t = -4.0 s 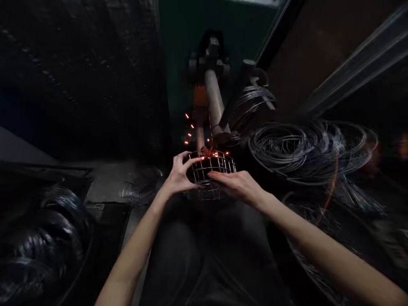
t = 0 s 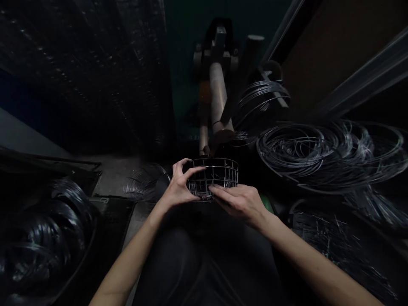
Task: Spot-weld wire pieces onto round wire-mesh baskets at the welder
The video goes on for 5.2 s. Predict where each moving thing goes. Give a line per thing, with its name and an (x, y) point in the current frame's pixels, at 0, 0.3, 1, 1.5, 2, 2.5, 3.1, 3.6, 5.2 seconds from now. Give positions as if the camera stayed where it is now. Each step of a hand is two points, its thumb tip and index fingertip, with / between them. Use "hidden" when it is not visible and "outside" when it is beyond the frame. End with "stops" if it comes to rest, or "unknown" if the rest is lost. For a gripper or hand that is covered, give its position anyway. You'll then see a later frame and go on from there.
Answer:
round wire-mesh basket: (212, 179) (211, 181) (208, 175) (205, 169) (205, 166) (203, 162) (201, 173) (200, 181) (205, 170)
short wire pieces: (214, 187) (213, 189) hidden hidden (257, 214) (256, 225) (258, 211) hidden hidden
left hand: (204, 197)/(203, 169) (205, 198)/(203, 169) (203, 187)/(202, 159) (204, 175)/(200, 147) (203, 167)/(198, 142) (197, 175)/(186, 137) (189, 190)/(174, 152) (203, 198)/(203, 169) (202, 180)/(201, 148)
right hand: (216, 195)/(210, 188) (218, 195)/(211, 190) (214, 184)/(208, 178) (214, 169)/(211, 161) (258, 214)/(254, 209) (263, 227)/(254, 221) (257, 222)/(254, 206) (206, 194)/(204, 184) (213, 170)/(207, 163)

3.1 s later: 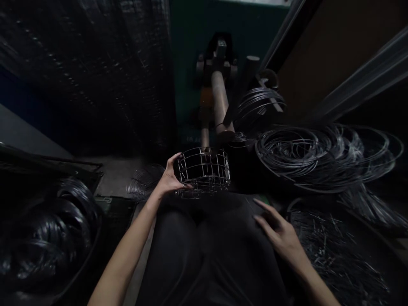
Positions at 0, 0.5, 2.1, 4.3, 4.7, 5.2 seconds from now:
round wire-mesh basket: (203, 173) (202, 179) (207, 169) hidden (206, 182) (217, 182)
short wire pieces: hidden hidden hidden (327, 247) (261, 212) (213, 188)
left hand: (192, 188)/(178, 153) (205, 196)/(205, 168) (204, 179)/(203, 149) unknown
right hand: (255, 217)/(252, 203) (209, 191)/(206, 182) (215, 169)/(209, 163) (320, 242)/(319, 243) (256, 220)/(254, 215) (214, 198)/(209, 190)

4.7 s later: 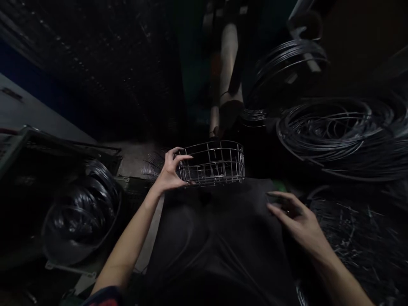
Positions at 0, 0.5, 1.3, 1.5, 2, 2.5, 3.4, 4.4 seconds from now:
round wire-mesh basket: (210, 164) (223, 165) (221, 161) (221, 160) (220, 155) (211, 151) (213, 139) (218, 161)
short wire pieces: (270, 197) (217, 171) (219, 163) (219, 162) hidden hidden (273, 187) hidden
left hand: (196, 184)/(190, 158) (209, 179)/(210, 154) (209, 176)/(211, 150) (208, 174)/(210, 147) (208, 167)/(210, 140) (208, 156)/(209, 129) (195, 152)/(177, 119) (209, 176)/(209, 147)
right hand: (263, 205)/(262, 200) (218, 181)/(214, 173) (224, 173)/(217, 167) (225, 171)/(216, 166) (223, 162)/(215, 158) (223, 149)/(218, 145) (275, 184)/(265, 192) (219, 173)/(213, 167)

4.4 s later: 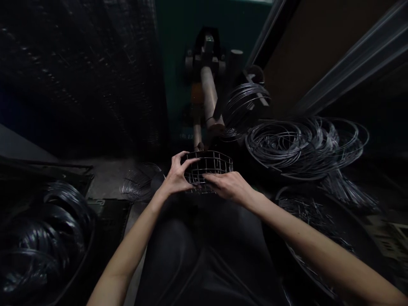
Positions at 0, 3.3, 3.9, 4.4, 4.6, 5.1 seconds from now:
round wire-mesh basket: (207, 173) (203, 180) (209, 179) (207, 167) (206, 165) (204, 170)
short wire pieces: hidden (261, 208) (211, 184) (209, 171) (208, 169) hidden
left hand: (201, 188)/(198, 160) (196, 198)/(181, 159) (203, 195)/(201, 168) (200, 184)/(198, 160) (201, 181)/(198, 158) (198, 180)/(197, 155)
right hand: (210, 184)/(203, 179) (268, 209)/(265, 208) (214, 194)/(208, 185) (217, 180)/(207, 176) (216, 176)/(207, 173) (212, 174)/(204, 170)

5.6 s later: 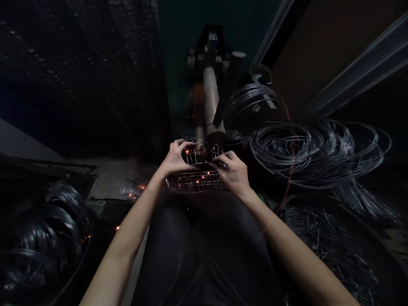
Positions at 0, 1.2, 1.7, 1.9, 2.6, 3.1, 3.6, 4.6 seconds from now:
round wire-mesh basket: (199, 167) (196, 177) (201, 189) (200, 183) (199, 174) (201, 170) (197, 167) (196, 158)
left hand: (197, 170)/(195, 146) (184, 196)/(170, 154) (199, 205)/(201, 174) (198, 198)/(202, 171) (196, 186)/(199, 158) (196, 177)/(199, 150) (195, 166)/(197, 140) (191, 143)/(192, 142)
right hand: (212, 162)/(212, 162) (222, 201)/(217, 193) (206, 203)/(203, 191) (213, 195)/(206, 188) (211, 181)/(203, 174) (209, 171)/(204, 164) (212, 156)/(211, 156) (212, 129)/(209, 131)

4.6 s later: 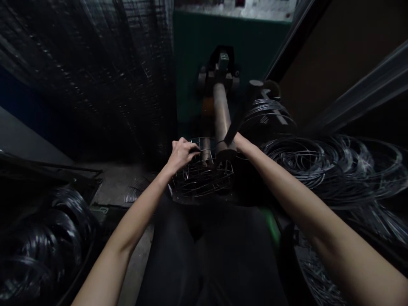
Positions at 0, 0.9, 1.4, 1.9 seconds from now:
round wire-mesh basket: (203, 168) (214, 214) hidden hidden
left hand: (198, 153)/(199, 152) (143, 185)/(143, 184) (163, 197)/(161, 192) unknown
right hand: (220, 140)/(216, 141) (235, 199)/(222, 195) unknown

